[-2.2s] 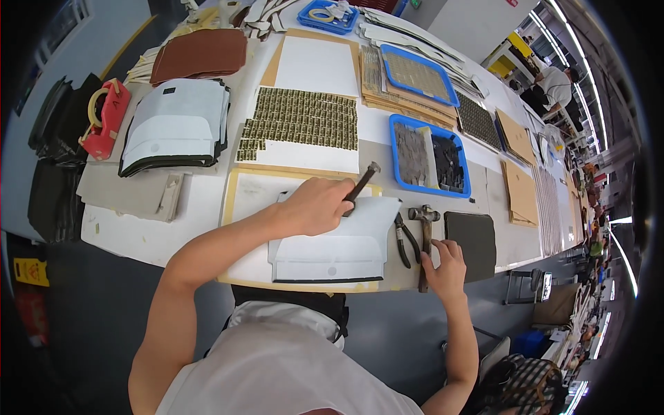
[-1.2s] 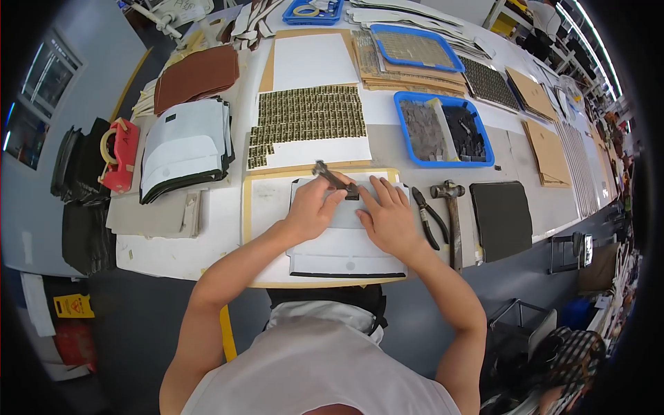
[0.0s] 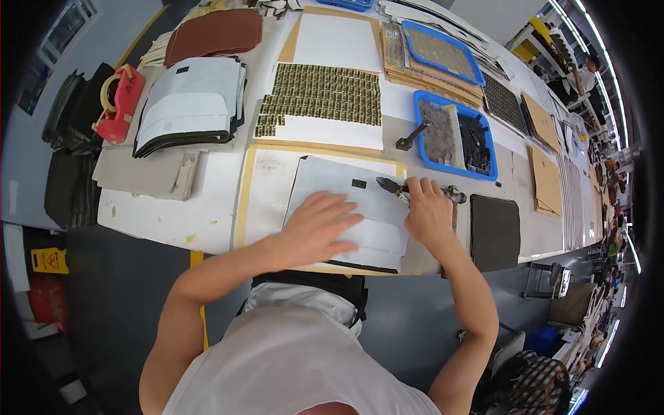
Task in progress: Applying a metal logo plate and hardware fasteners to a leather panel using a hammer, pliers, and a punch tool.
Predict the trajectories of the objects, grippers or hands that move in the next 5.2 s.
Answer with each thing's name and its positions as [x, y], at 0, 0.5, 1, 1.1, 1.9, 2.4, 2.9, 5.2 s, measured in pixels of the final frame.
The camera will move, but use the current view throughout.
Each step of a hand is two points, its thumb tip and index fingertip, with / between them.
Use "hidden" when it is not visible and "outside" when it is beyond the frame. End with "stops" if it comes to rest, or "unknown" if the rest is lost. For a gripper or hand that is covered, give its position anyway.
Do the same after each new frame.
black-handled pliers: [400, 190] [388, 188] [391, 190] [388, 190] [383, 191] [435, 213] [430, 224] [430, 224]
black leather panel with pale backing: [348, 215] [346, 215] [348, 214] [349, 214] [352, 213] [352, 218] [382, 232] [166, 53]
left hand: [351, 249]/[360, 215] [352, 279]/[360, 228] unknown
right hand: [412, 212]/[410, 193] [409, 201]/[404, 188] [411, 203]/[409, 192] [409, 204]/[407, 192] [402, 201]/[399, 192] [428, 228]/[440, 213] [386, 254]/[392, 238] [340, 240]/[335, 232]

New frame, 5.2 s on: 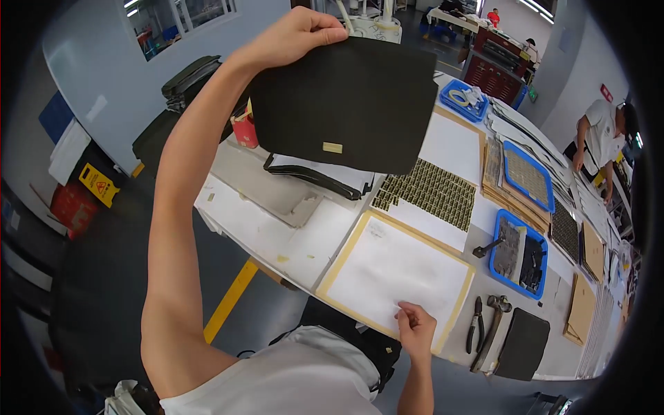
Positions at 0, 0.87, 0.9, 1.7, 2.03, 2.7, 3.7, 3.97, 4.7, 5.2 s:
black leather panel with pale backing: [342, 106] [319, 151] stops
black leather panel with pale backing: [523, 344] [523, 344] [523, 344] [537, 343] [478, 313] [406, 297] [403, 298] [404, 297] [408, 294] [409, 295]
small gold logo plate: hidden hidden hidden hidden hidden hidden [400, 206] [408, 205] [407, 219] [412, 221]
left hand: [345, 40]/[341, 49] [416, 321]/[437, 306] [416, 322]/[438, 305] [411, 304]/[428, 275] [374, 265]/[378, 231] [411, 256]/[412, 245] [413, 261]/[412, 252] [414, 262]/[414, 253] [409, 261]/[417, 249] [406, 267]/[415, 250]
right hand: [401, 312]/[399, 305] [480, 359]/[486, 348] [484, 365]/[491, 354] [537, 372]/[539, 369] [468, 348]/[470, 340] [411, 212]/[406, 205] [401, 208]/[401, 206] [408, 208]/[410, 206] [410, 223]/[407, 217] [412, 226]/[415, 222]

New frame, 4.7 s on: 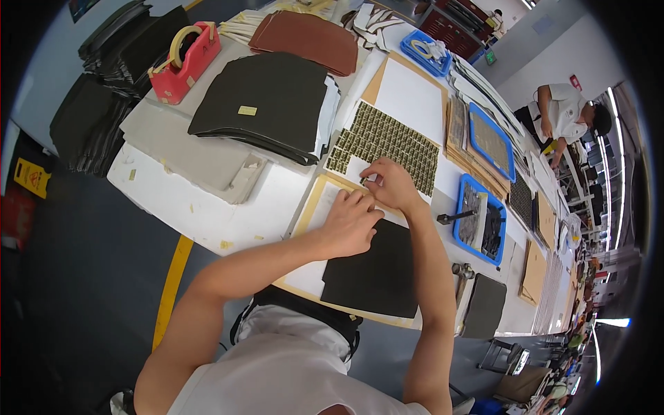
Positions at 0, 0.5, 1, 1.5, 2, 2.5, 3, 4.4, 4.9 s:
small gold logo plate: [364, 181] [370, 183] [416, 235] [375, 246] [371, 245] [372, 244] [373, 244] [374, 244] hidden
left hand: [371, 231]/[380, 217] [368, 236]/[377, 218] [362, 227]/[362, 219] [367, 234]/[368, 224] [363, 243]/[376, 231] [361, 243]/[371, 231] [363, 243]/[373, 230] [364, 243]/[374, 230] [367, 243]/[379, 228]
right hand: [369, 185]/[365, 178] [371, 189]/[374, 184] [409, 238]/[418, 236] [376, 250]/[379, 242] stops

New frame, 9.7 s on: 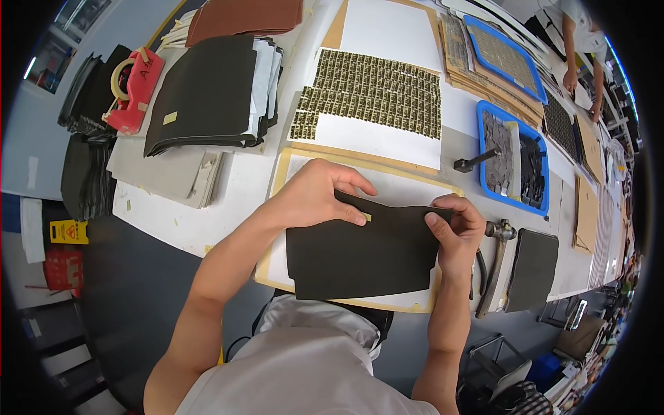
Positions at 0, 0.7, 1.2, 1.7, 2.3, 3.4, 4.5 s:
black leather panel with pale backing: [363, 248] [363, 250] [367, 250] [363, 251] [398, 290] [381, 253] [391, 246]
left hand: [362, 225]/[370, 195] [364, 227]/[375, 195] [364, 225]/[372, 197] [340, 210]/[349, 183] [368, 255]/[382, 241] [330, 219]/[337, 170] [379, 223]/[390, 202]
right hand: [423, 218]/[435, 204] [421, 218]/[431, 203] [418, 218]/[427, 203] [392, 206]/[396, 190] [427, 204]/[389, 171] [433, 256]/[443, 238] [428, 238]/[452, 220]

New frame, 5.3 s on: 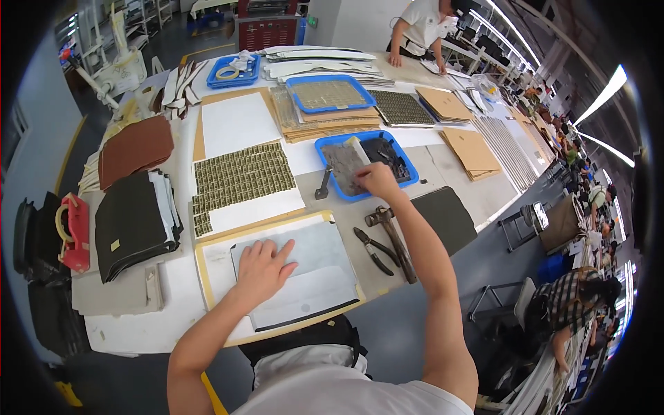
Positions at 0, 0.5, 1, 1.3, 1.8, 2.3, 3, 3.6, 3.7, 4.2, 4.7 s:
small silver backing plate: hidden hidden [323, 170] [285, 217] [295, 225] [299, 225] [292, 242] [287, 252] stops
left hand: [292, 266]/[291, 244] [288, 266]/[284, 244] [287, 267]/[284, 246] [284, 271]/[279, 250] [289, 271]/[282, 248] [283, 267]/[278, 252] [283, 270]/[282, 262] [278, 262]/[275, 259] [278, 262]/[275, 258] stops
right hand: [359, 180]/[358, 176] [348, 184]/[346, 179] [328, 177]/[329, 170] [289, 223]/[287, 216] [298, 224]/[294, 218] [304, 225]/[298, 220] [299, 248]/[295, 239] [296, 256]/[291, 245] stops

